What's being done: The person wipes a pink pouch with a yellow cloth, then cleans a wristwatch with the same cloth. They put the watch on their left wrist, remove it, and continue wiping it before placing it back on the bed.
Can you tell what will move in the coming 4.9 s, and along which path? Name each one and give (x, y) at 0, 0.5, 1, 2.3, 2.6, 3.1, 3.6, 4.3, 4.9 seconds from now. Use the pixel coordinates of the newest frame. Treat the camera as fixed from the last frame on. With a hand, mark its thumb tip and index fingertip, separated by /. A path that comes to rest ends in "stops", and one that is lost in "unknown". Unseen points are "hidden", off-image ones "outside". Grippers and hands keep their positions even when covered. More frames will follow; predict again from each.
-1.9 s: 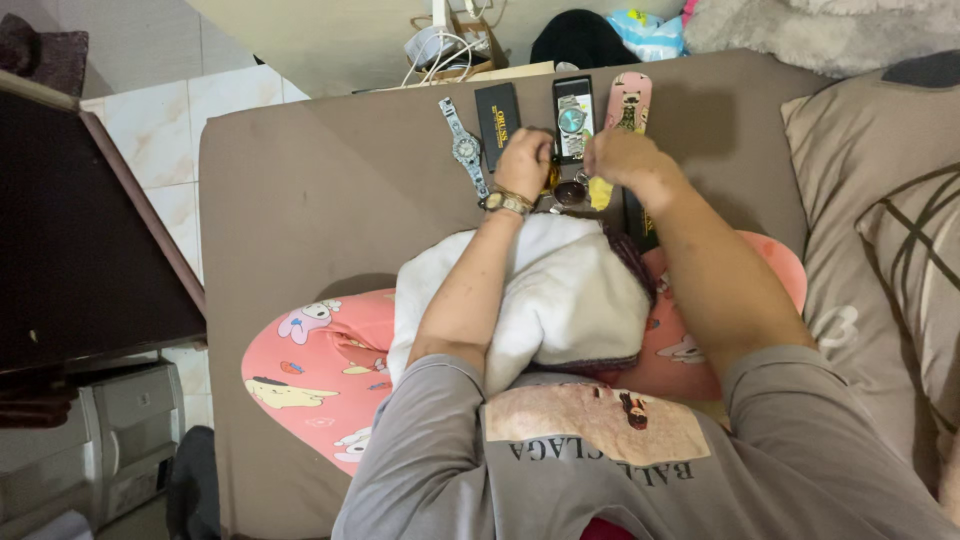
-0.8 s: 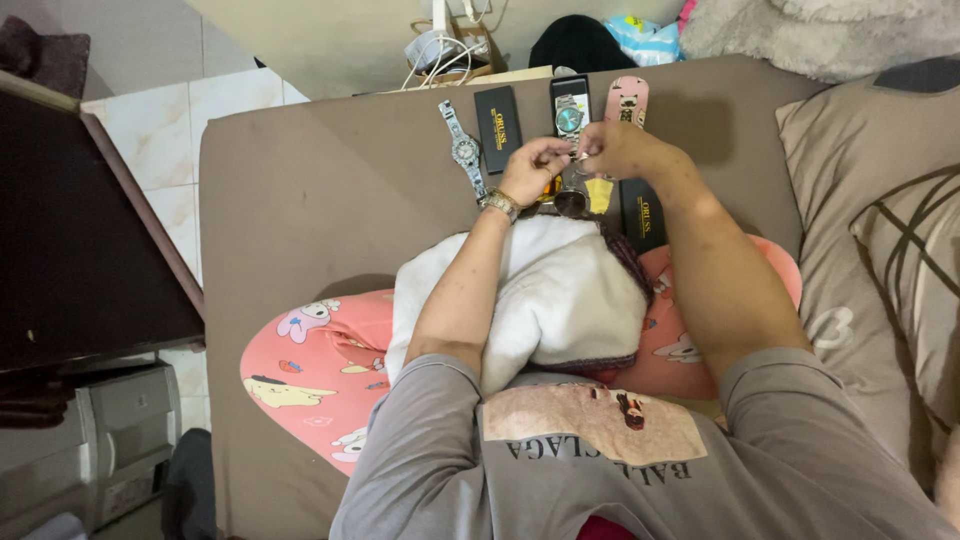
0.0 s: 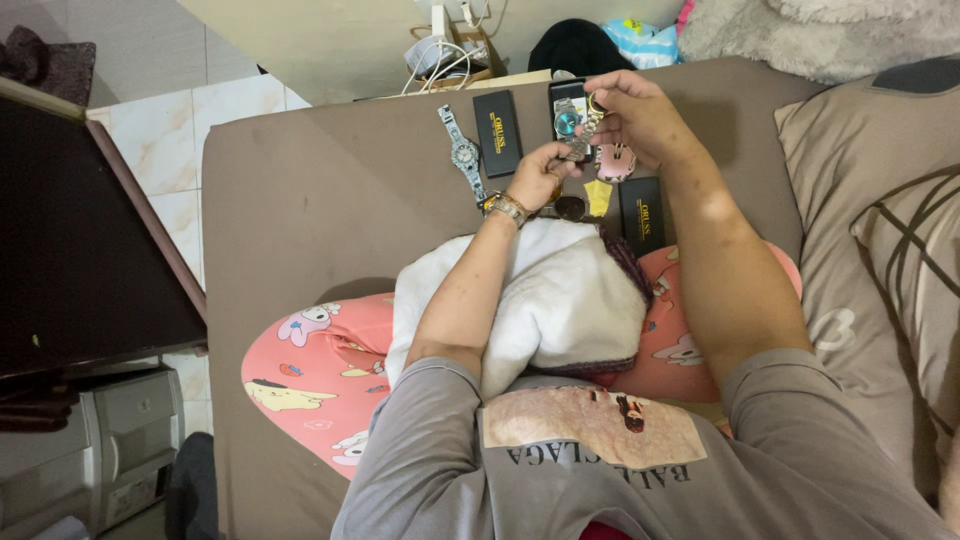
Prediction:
silver and gold metal wristwatch: (590, 118) (560, 144) (558, 146) (565, 130) (558, 130) (551, 133) (556, 128) (562, 136) (542, 146)
left hand: (575, 165)/(579, 153) (555, 159)/(560, 149) (542, 149)/(505, 128) (555, 129)/(515, 85) (546, 125)/(528, 96) (535, 123)/(529, 103) (540, 118)/(531, 100) (558, 122)/(565, 123) (530, 125)/(544, 124)
right hand: (600, 92)/(588, 90) (562, 131)/(553, 119) (566, 136)/(560, 129) (575, 116)/(574, 109) (567, 119)/(563, 111) (556, 123)/(552, 121) (558, 116)/(554, 107) (564, 112)/(563, 112) (596, 192)/(594, 187)

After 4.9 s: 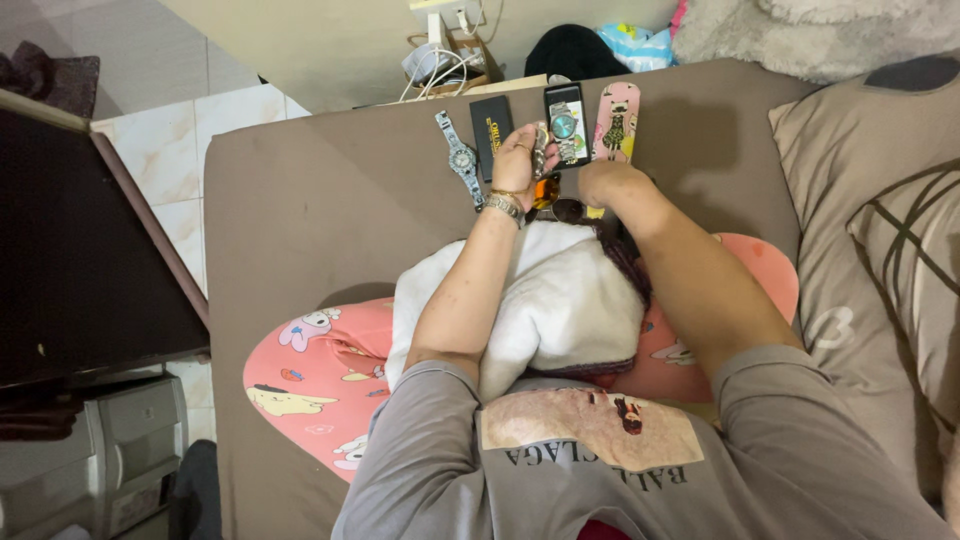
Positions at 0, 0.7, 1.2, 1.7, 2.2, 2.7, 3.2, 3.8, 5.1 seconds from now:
silver and gold metal wristwatch: (540, 147) (546, 149) (556, 136) (553, 127) (551, 133) (555, 129) (553, 134) (556, 128) (546, 125)
small yellow cloth: (594, 210) (548, 129) (555, 119) (560, 119) (546, 121) (553, 111) (549, 120) (551, 110) (594, 89)
left hand: (529, 126)/(542, 125) (551, 143)/(554, 116) (558, 143)/(553, 105) (550, 137)/(546, 104) (554, 135)/(554, 105) (554, 136)/(553, 106) (556, 135)/(555, 108) (556, 135)/(557, 108) (551, 137)/(549, 97)
right hand: (595, 193)/(593, 188) (559, 139)/(555, 126) (561, 123)/(561, 113) (566, 125)/(568, 118) (559, 132)/(560, 122) (561, 123)/(563, 113) (560, 129)/(565, 120) (561, 120)/(563, 112) (609, 79)/(604, 77)

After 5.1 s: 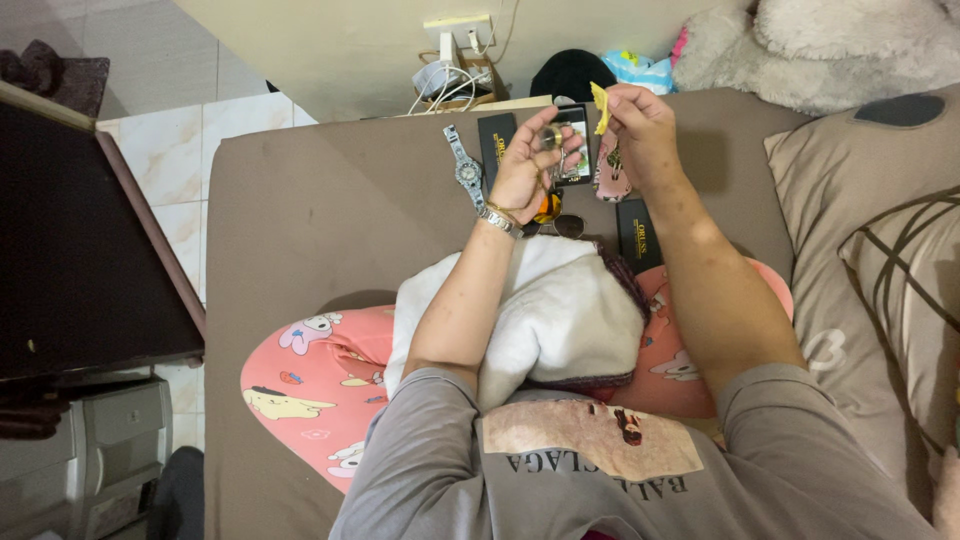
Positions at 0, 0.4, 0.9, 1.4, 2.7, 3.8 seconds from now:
small yellow cloth: (600, 108) (595, 110) (566, 127) (567, 120) (579, 118) (580, 124)
right hand: (613, 100)/(608, 98) (610, 101)/(604, 103) (569, 132)/(573, 123) (572, 132)/(573, 123) (581, 130)/(584, 116) (585, 125)/(592, 126)

